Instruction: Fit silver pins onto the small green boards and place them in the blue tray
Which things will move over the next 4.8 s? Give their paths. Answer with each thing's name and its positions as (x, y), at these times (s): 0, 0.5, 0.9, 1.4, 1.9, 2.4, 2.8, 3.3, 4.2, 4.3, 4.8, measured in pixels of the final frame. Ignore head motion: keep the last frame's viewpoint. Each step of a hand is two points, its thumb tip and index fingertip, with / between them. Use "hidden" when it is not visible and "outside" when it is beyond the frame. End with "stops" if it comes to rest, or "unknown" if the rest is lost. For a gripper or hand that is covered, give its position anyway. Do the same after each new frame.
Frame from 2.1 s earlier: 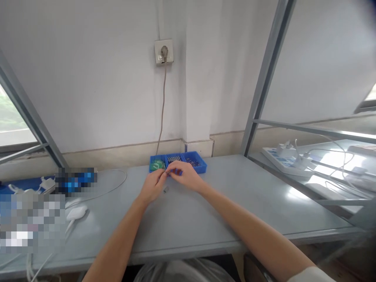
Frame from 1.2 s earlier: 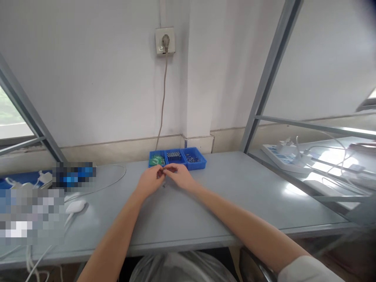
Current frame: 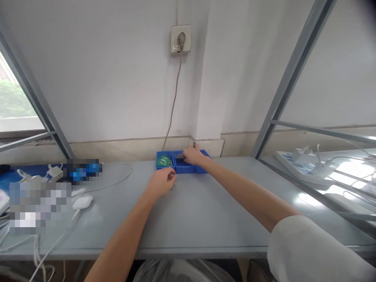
small green board with pin: (173, 187) (173, 187) (173, 185) (174, 183) (175, 181) (175, 174) (175, 171) (174, 172) stops
right hand: (187, 159)/(185, 160) (189, 158)/(186, 158) (189, 156)/(189, 156) (190, 150)/(186, 153) (182, 185)/(178, 185) (175, 174)/(177, 178) (176, 171)/(174, 170) (174, 172)/(175, 171) (174, 174)/(173, 170) (173, 174)/(172, 173) (173, 175)/(174, 174)

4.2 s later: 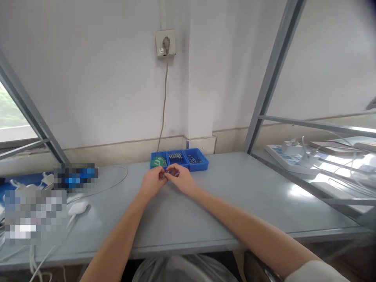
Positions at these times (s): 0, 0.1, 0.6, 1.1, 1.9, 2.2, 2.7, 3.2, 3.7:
small green board with pin: (165, 173) (165, 174) (165, 174) (166, 173) (173, 158) stops
right hand: (167, 175)/(166, 171) (166, 175)/(165, 174) (166, 175)/(167, 175) (168, 172)/(169, 173) (178, 158)/(175, 159) (180, 159)/(176, 160) (178, 160)/(177, 159) (178, 160)/(178, 160) (178, 157)/(178, 155)

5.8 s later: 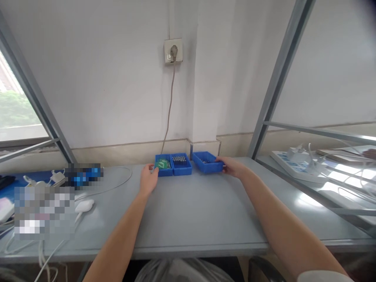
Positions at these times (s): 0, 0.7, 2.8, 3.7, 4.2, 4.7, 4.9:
blue plastic tray: (207, 162) (179, 159) (206, 169) (205, 170) stops
pile of silver pins: (207, 161) (178, 163) (199, 177) (197, 176) (197, 177) (189, 185) (189, 187)
left hand: (157, 168)/(155, 167) (165, 165)/(166, 163) (185, 198)/(186, 195) stops
right hand: (213, 161)/(217, 161) (185, 165)/(191, 166) (202, 173)/(218, 168) (198, 177)/(213, 169) stops

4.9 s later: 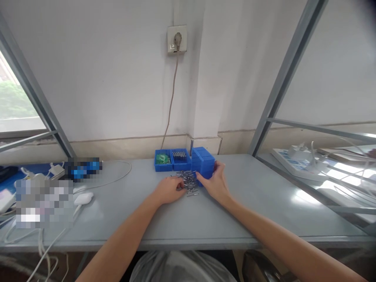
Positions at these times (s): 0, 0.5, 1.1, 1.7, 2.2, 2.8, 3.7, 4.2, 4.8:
blue plastic tray: (203, 164) (203, 163) (204, 162) (212, 159) (205, 163) (203, 162) (202, 159) stops
blue plastic tray: (163, 161) (163, 161) (163, 161) (163, 161) (163, 161) (163, 161) (163, 160) (162, 160) (188, 161)
pile of small green boards: (163, 159) (163, 159) (163, 159) (163, 159) (163, 159) (163, 159) (163, 159) (162, 160) (186, 160)
left hand: (185, 191)/(183, 190) (189, 193)/(182, 191) (186, 196)/(181, 193) (184, 190)/(179, 190) (184, 187)/(178, 189) (177, 178)/(176, 179) (163, 169)/(160, 164) (160, 168)/(157, 168) (178, 170)/(175, 167)
right hand: (197, 173)/(211, 164) (198, 173)/(212, 164) (200, 172)/(213, 162) (221, 154)/(223, 157) (214, 159)/(213, 159) (210, 163)/(214, 158) (207, 162)/(210, 158) (209, 160)/(213, 157) (203, 159)/(201, 156)

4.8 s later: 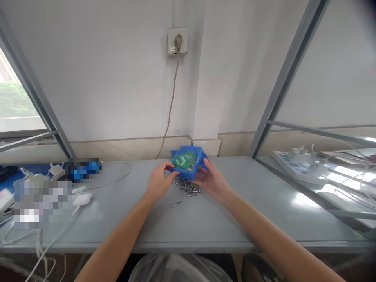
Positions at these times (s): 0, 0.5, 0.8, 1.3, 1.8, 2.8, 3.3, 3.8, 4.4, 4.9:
blue plastic tray: (187, 162) (230, 173) (234, 171) (226, 170) (216, 169) (210, 167) (220, 164) (229, 164) (177, 153) (161, 159)
pile of small green boards: (185, 161) (226, 173) (225, 171) (218, 170) (203, 176) (193, 186) stops
left hand: (177, 171)/(174, 168) (175, 210)/(178, 173) (177, 201)/(176, 174) (178, 194)/(175, 182) (187, 198)/(178, 172) (191, 201)/(180, 171) unknown
right hand: (202, 160)/(200, 158) (234, 169)/(251, 168) (233, 170)/(257, 167) (222, 173)/(246, 163) (210, 176)/(230, 162) (207, 180)/(219, 162) (216, 179)/(231, 161) (225, 177)/(244, 156) (204, 147)/(201, 142) (209, 191)/(209, 180)

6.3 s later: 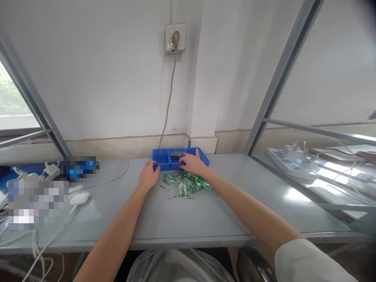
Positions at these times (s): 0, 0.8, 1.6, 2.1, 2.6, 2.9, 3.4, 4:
blue plastic tray: (177, 158) (178, 154) (159, 164) (154, 162) (157, 161) (158, 161) (151, 161) (143, 168)
left hand: (159, 167)/(158, 164) (161, 168)/(158, 164) (152, 156)/(161, 157) (146, 156)/(146, 154) (154, 156)/(145, 151) (155, 156)/(144, 150) (149, 155)/(136, 148) (146, 165)/(131, 160)
right hand: (180, 167)/(179, 166) (181, 160)/(178, 160) (167, 175)/(160, 170) (180, 158)/(174, 155) (174, 162)/(166, 161) (173, 162)/(164, 160) (164, 165)/(163, 163) (161, 174)/(159, 174)

